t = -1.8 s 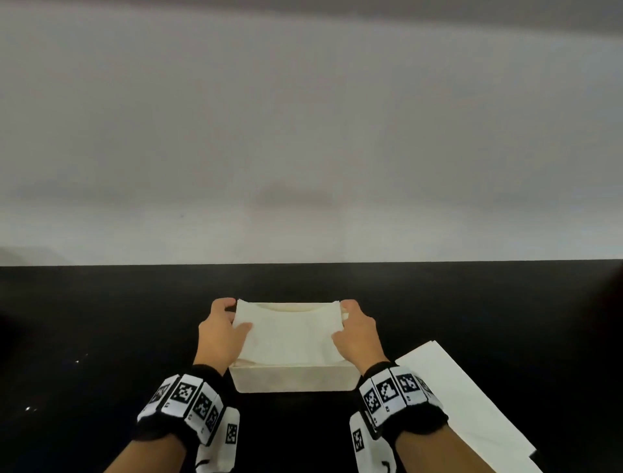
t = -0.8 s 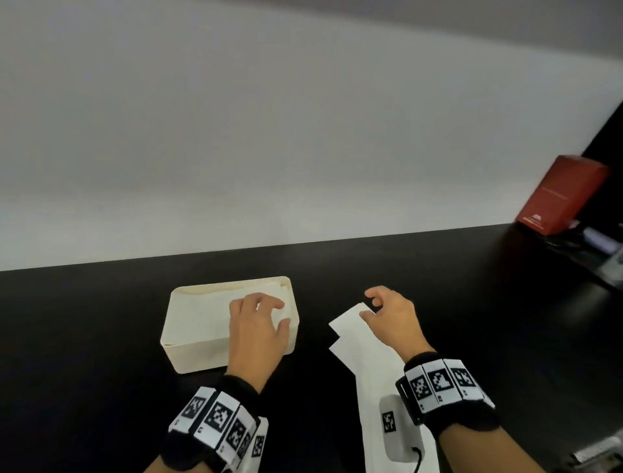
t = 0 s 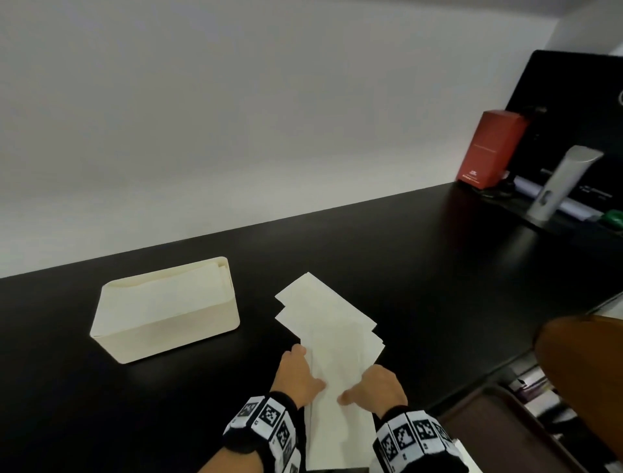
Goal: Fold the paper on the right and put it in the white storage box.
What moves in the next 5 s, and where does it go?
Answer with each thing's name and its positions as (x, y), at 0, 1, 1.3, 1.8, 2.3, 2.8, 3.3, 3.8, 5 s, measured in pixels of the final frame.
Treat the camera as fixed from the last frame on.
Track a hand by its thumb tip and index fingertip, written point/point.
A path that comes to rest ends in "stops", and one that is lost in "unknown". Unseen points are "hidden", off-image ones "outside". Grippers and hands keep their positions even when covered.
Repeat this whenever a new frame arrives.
folded white paper towel: (338, 390) (321, 355) (323, 352) (326, 350) (286, 320) (274, 319) (216, 285) (159, 286) (157, 300)
left hand: (324, 380)/(304, 348) (293, 362)/(290, 343) (294, 351)/(287, 326) (296, 360)/(288, 331) (256, 331)/(249, 317) (253, 319)/(243, 285) (217, 269)/(217, 261) (104, 288)/(86, 283) (204, 280)/(201, 269)
right hand: (341, 398)/(361, 384) (349, 368)/(351, 353) (350, 363)/(354, 343) (351, 367)/(356, 347) (314, 333)/(317, 328) (298, 317)/(296, 316) (253, 323)/(253, 318) (207, 261)/(211, 244) (267, 278)/(279, 254)

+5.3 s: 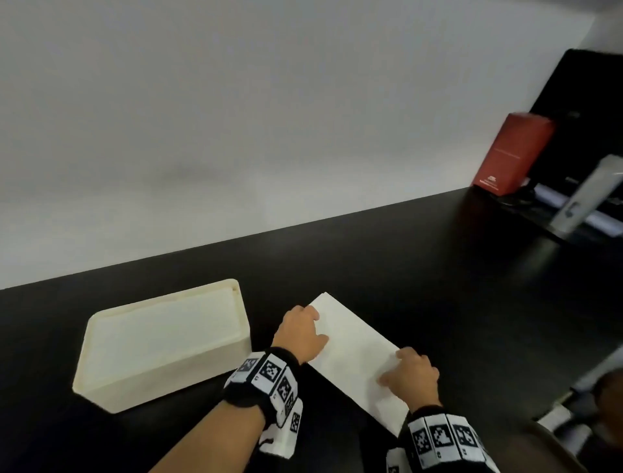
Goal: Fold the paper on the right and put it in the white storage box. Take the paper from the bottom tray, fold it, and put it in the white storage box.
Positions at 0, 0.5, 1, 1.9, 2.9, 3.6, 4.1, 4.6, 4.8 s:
white paper towel sheets: (356, 357) (361, 368) (352, 351) (301, 387) (182, 351) (172, 333) (195, 323) stops
left hand: (326, 331)/(318, 312) (327, 366)/(311, 328) (314, 328)/(301, 307) (257, 416)/(252, 391) (144, 359)/(126, 340) (114, 331)/(119, 327) (186, 323)/(181, 301) outside/(488, 468) outside
right hand: (383, 377)/(397, 355) (389, 402)/(396, 391) (377, 372)/(396, 358) (343, 380)/(348, 374) (244, 328)/(246, 298) (221, 310)/(227, 295) (263, 306)/(262, 281) outside/(532, 465) outside

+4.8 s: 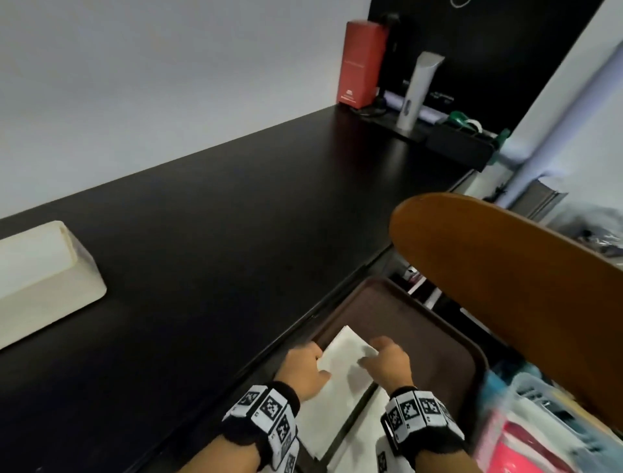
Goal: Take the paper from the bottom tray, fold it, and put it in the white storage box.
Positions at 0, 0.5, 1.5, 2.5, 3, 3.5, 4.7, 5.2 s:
stack of white paper towels: (336, 388) (334, 387) (149, 278) outside outside outside outside outside
left hand: (330, 370)/(320, 354) (314, 403)/(299, 378) (94, 294)/(132, 287) outside outside outside outside outside
right hand: (360, 360)/(369, 344) (354, 373)/(371, 346) (187, 287)/(188, 238) outside (7, 258)/(9, 229) outside (17, 246)/(10, 218) (14, 245)/(22, 206)

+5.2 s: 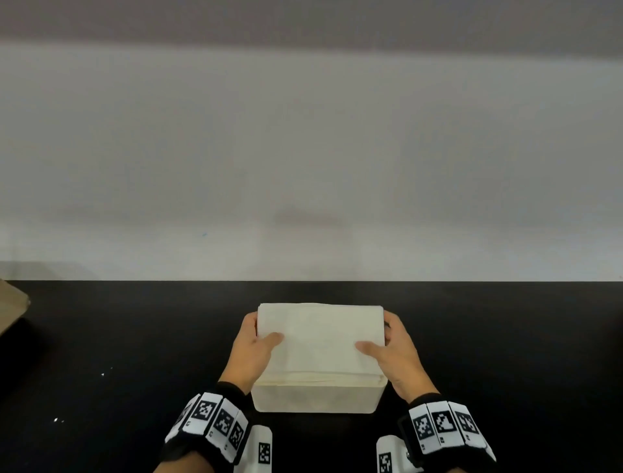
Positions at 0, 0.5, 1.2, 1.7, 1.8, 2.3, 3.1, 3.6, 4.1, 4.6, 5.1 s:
stack of white paper towels: (320, 338) (317, 350) (337, 352) stops
stack of white paper towels: hidden hidden hidden hidden outside outside outside outside (346, 347) (324, 344) (323, 345)
left hand: (277, 331)/(269, 310) (272, 330)/(271, 315) (284, 356)/(290, 336) outside outside outside outside outside/(583, 464) (304, 338)/(303, 320) (301, 338)/(287, 311) (295, 340)/(287, 318)
right hand: (356, 345)/(369, 311) (358, 345)/(360, 333) (393, 371)/(390, 353) outside outside outside outside outside (389, 352)/(401, 325) (351, 347)/(363, 322) (353, 349)/(361, 324)

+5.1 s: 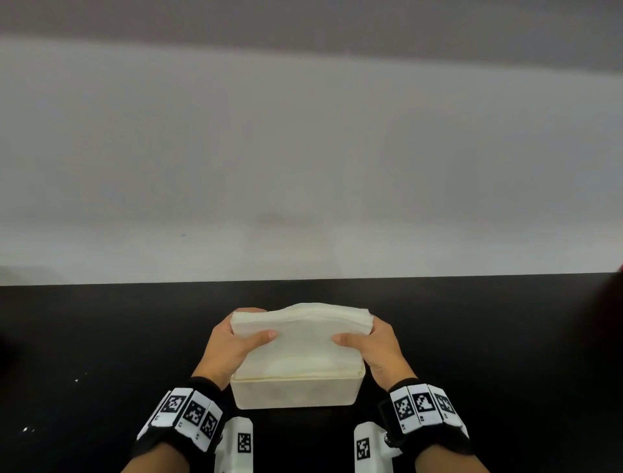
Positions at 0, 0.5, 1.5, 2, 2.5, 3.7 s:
stack of white paper towels: (302, 339) (299, 342) (291, 292) (300, 335) (299, 336) (299, 348)
left hand: (276, 335)/(268, 315) (275, 338)/(266, 316) (286, 294)/(275, 275) (277, 338)/(262, 310) (276, 331)/(265, 314) (258, 321)/(255, 314)
right hand: (331, 342)/(339, 319) (323, 354)/(334, 332) (333, 319)/(340, 307) (340, 339)/(338, 316) (333, 337)/(334, 317) (344, 336)/(347, 337)

